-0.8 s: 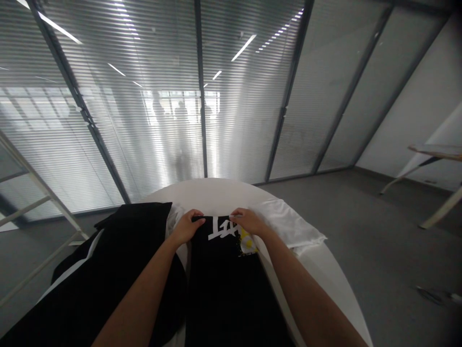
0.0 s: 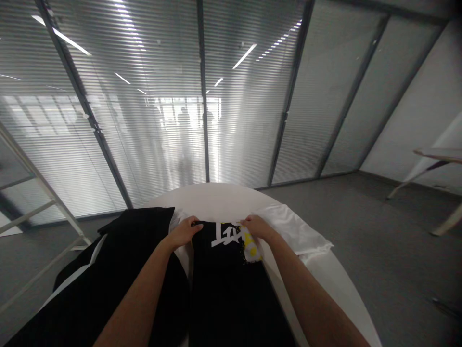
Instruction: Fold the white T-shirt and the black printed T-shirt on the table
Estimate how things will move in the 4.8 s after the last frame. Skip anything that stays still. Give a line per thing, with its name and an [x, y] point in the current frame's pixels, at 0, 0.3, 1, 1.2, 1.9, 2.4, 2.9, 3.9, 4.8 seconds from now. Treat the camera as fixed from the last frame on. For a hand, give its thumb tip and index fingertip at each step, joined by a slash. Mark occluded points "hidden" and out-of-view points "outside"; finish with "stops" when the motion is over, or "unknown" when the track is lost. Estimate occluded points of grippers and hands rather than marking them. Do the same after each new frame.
black T-shirt with white and yellow print: [232, 289] [233, 289] [225, 278] [224, 266] [220, 247] [219, 256] [220, 259] [221, 256] [232, 270]
left hand: [204, 225]/[202, 227] [204, 225]/[201, 227] [199, 214]/[197, 213] [197, 210]/[195, 210] [193, 215]/[192, 212] [191, 234]/[194, 236] [217, 232]/[215, 226] [213, 227]/[210, 230] [195, 226]/[196, 226]
right hand: [241, 221]/[243, 226] [241, 220]/[244, 225] [238, 208]/[242, 213] [239, 203]/[243, 208] [242, 207]/[245, 208] [247, 232]/[245, 231] [224, 230]/[223, 221] [230, 231]/[231, 231] [229, 245]/[231, 248]

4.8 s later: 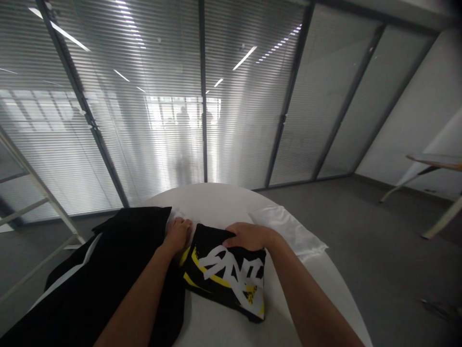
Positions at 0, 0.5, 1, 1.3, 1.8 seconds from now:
black T-shirt with white and yellow print: [227, 270] [257, 213] [283, 234] [285, 240] [285, 232]
right hand: [225, 244]/[227, 248] [264, 199]/[260, 201] [287, 211]/[291, 219] [250, 207]/[251, 205] [220, 234]/[223, 223]

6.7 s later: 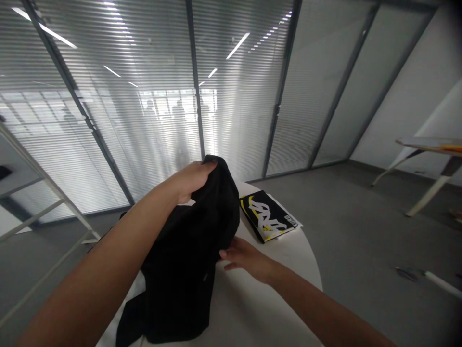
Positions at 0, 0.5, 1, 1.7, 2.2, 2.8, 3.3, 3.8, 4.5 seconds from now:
black T-shirt with grey Nike logo: [191, 251] [205, 179] [217, 235] [222, 245] [192, 219] [194, 234] [201, 236] [215, 252] [213, 237]
right hand: [219, 255]/[214, 245] [280, 147]/[272, 140] [220, 165]/[220, 157] [272, 223]/[274, 224] [259, 163]/[260, 162] [212, 268]/[207, 261] [254, 229]/[252, 230] [264, 307]/[258, 298] [259, 239]/[256, 241]

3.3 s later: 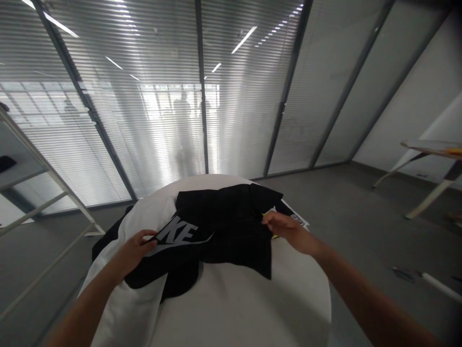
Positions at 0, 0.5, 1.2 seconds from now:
black T-shirt with grey Nike logo: [211, 231] [224, 248] [223, 233]
left hand: [158, 239]/[155, 235] [163, 300]/[167, 288] [176, 261]/[171, 249]
right hand: [265, 226]/[263, 228] [275, 302]/[268, 293] [271, 236]/[266, 238]

